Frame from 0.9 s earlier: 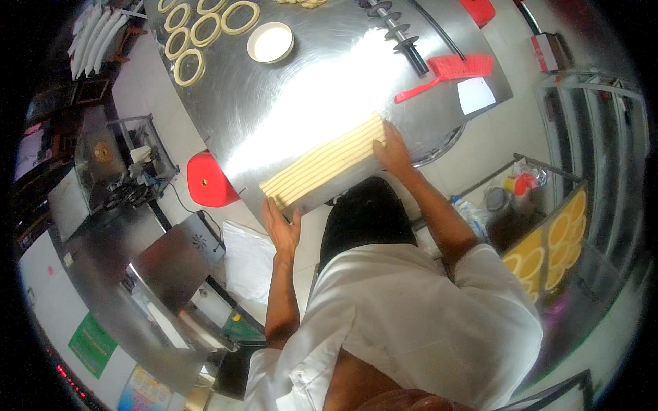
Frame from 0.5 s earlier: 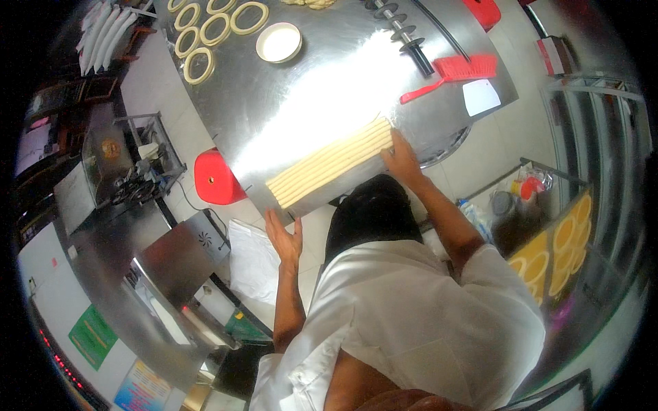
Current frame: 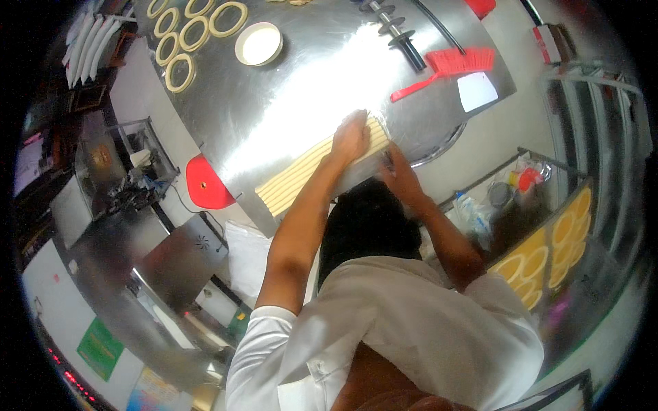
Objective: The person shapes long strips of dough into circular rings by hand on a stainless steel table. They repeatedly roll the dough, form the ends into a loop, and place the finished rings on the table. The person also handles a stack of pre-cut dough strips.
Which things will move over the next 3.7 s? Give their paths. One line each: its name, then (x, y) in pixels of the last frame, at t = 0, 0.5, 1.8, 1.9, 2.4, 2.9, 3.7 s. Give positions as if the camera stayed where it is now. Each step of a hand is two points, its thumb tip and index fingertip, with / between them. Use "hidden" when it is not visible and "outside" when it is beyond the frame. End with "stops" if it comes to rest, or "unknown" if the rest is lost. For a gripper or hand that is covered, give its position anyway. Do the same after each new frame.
bunch of long pale dough strips: (311, 170) (306, 164) (304, 170) (302, 171) (320, 166) (333, 155) (324, 166)
left hand: (365, 129)/(364, 112) (364, 126)/(361, 113) (359, 129)/(358, 116) (353, 137)/(349, 121) (274, 209)/(256, 200) (287, 207)/(269, 201) (290, 212)/(294, 212)
right hand: (382, 165)/(390, 141) (375, 160)/(383, 132) (375, 170)/(383, 139) (370, 161)/(379, 131) (367, 132)/(379, 109) (376, 128)/(383, 113) (278, 65)/(276, 46)

